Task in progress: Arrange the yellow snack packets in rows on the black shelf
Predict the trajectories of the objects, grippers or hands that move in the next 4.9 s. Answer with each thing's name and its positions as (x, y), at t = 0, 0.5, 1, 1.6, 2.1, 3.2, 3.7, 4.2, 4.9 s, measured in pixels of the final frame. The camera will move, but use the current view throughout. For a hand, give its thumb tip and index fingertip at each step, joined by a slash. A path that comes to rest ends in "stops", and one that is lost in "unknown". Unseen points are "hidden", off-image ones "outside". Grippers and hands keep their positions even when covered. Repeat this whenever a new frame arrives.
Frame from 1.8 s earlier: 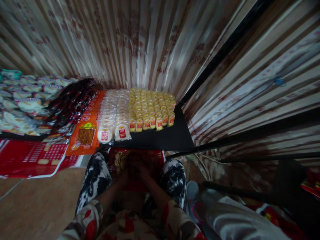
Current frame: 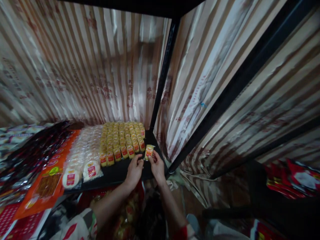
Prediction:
yellow snack packet with red label: (149, 152) (149, 134) (144, 137) (144, 137) stops
yellow snack packet with red label: hidden hidden hidden hidden hidden hidden hidden (119, 195) (132, 181)
left hand: (139, 160)/(140, 156) (152, 146)/(151, 142) (146, 148)/(146, 146) (146, 148)/(147, 146) (138, 172)/(143, 169) unknown
right hand: (149, 157)/(150, 151) (150, 137)/(150, 132) (145, 139)/(145, 135) (145, 140)/(145, 137) (148, 153)/(147, 150) (117, 210)/(115, 204) unknown

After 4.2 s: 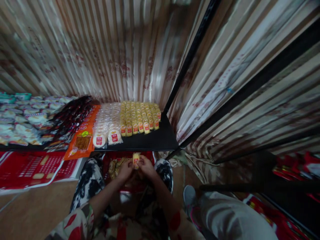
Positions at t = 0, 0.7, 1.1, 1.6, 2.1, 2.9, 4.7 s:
yellow snack packet with red label: (136, 159) (149, 149) (165, 132) (164, 122) (161, 120) stops
left hand: (133, 165)/(135, 163) (147, 150)/(148, 149) (161, 134)/(166, 126) (162, 136)/(163, 130) (157, 135)/(159, 131) (156, 134)/(157, 132) unknown
right hand: (137, 162)/(135, 158) (152, 154)/(149, 142) (165, 134)/(164, 130) (165, 123)/(165, 120) (162, 121)/(162, 118) (162, 120)/(163, 118) (131, 170)/(126, 167)

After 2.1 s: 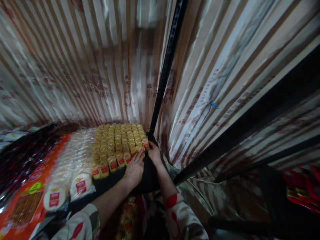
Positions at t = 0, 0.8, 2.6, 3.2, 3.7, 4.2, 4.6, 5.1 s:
yellow snack packet with red label: hidden hidden hidden hidden hidden (98, 237) outside (103, 234)
right hand: (147, 145)/(147, 140) (146, 145)/(148, 141) (110, 228)/(105, 221) (112, 224)/(107, 219) (110, 223)/(108, 229) (109, 229)/(110, 221) outside/(105, 228) (112, 229)/(112, 217)

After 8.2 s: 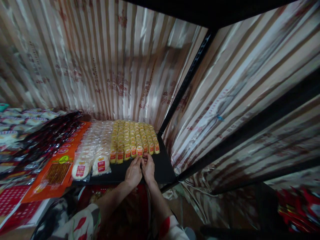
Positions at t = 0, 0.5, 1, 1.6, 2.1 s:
left hand: (137, 168)/(140, 158) (134, 171)/(138, 160) (121, 175)/(124, 161) (122, 171)/(124, 158) (125, 170)/(127, 159)
right hand: (143, 159)/(143, 156) (142, 158)/(141, 154) (143, 157)/(141, 154) (142, 157)/(140, 154) (134, 160)/(132, 153)

